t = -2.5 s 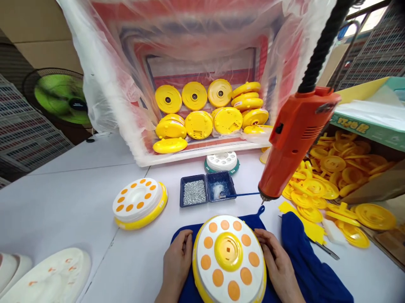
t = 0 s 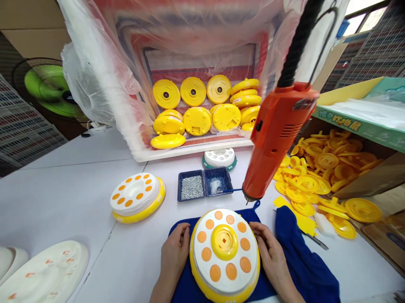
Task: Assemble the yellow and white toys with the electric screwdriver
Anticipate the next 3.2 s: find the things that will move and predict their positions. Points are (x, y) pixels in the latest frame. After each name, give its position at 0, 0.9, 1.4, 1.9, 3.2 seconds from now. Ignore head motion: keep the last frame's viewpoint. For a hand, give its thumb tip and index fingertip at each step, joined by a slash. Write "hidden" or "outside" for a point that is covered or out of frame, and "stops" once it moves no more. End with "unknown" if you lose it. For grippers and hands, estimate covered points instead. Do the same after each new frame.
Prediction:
yellow and white round toy with orange dots: (225, 251) (225, 251) (226, 252) (224, 248) (199, 248)
left hand: (188, 229)/(191, 228) (190, 227)/(190, 230) (187, 231)/(193, 220) (192, 232)/(196, 221) unknown
right hand: (257, 234)/(250, 227) (257, 235)/(251, 226) (257, 227)/(248, 216) (248, 227)/(237, 217) (238, 284)/(227, 241)

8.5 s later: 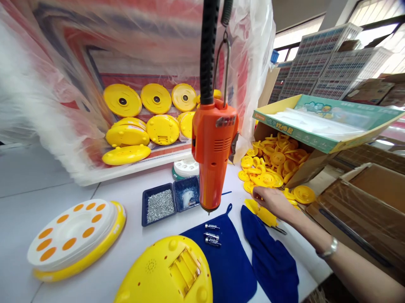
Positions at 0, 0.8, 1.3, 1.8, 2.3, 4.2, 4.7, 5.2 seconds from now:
orange electric screwdriver: (214, 153) (214, 153) (214, 153) (214, 153) (214, 153) (256, 155) hidden hidden
yellow battery cover: (254, 208) (262, 214) (275, 219) (240, 268) (186, 277) (174, 280) stops
right hand: (256, 198)/(257, 199) (264, 220)/(257, 214) (277, 215)/(274, 213) (240, 251)/(249, 258) (193, 259)/(203, 266) (243, 170)/(214, 182) unknown

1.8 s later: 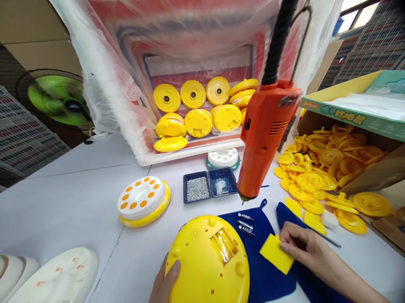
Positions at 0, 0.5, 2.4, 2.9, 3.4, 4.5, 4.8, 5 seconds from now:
yellow and white round toy with orange dots: (208, 261) (197, 272) (187, 249) stops
orange electric screwdriver: (265, 139) (265, 139) (300, 143) hidden hidden (327, 177) stops
yellow battery cover: (277, 253) (225, 245) (217, 243) (217, 243) (217, 243) (217, 243) (217, 243) hidden
small silver screw: hidden hidden hidden hidden hidden (247, 255) (247, 252) (236, 257)
left hand: (176, 255)/(180, 248) (182, 256)/(184, 244) (189, 200)/(192, 198) (201, 191)/(198, 189) (196, 181)/(197, 183) (241, 262)/(243, 231) (246, 258)/(244, 228) (239, 254)/(235, 229)
right hand: (277, 239)/(287, 248) (229, 234)/(238, 242) (297, 152)/(257, 166) unknown

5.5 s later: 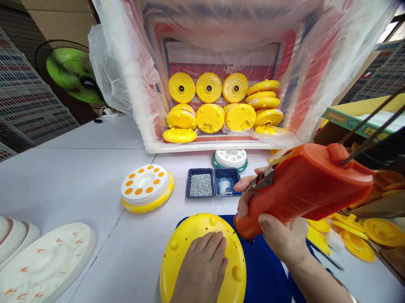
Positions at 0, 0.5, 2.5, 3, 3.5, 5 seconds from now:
yellow and white round toy with orange dots: (202, 258) (199, 252) (211, 277) (206, 284) outside (171, 286)
orange electric screwdriver: (301, 187) (281, 186) (281, 150) stops
left hand: (224, 255)/(229, 241) (226, 256)/(228, 240) (177, 261)/(178, 253) unknown
right hand: (258, 215)/(250, 198) (241, 212)/(238, 191) (246, 258)/(239, 239) (242, 240)/(208, 247) (226, 244)/(203, 259) (200, 267)/(193, 216)

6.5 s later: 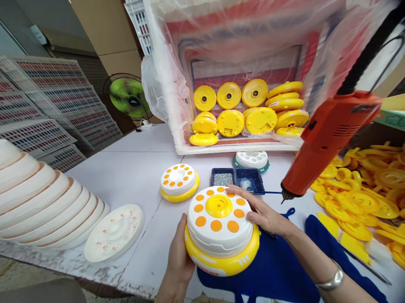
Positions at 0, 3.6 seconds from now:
yellow and white round toy with orange dots: (221, 227) (218, 242)
right hand: (246, 216)/(227, 192) (246, 265)/(248, 214)

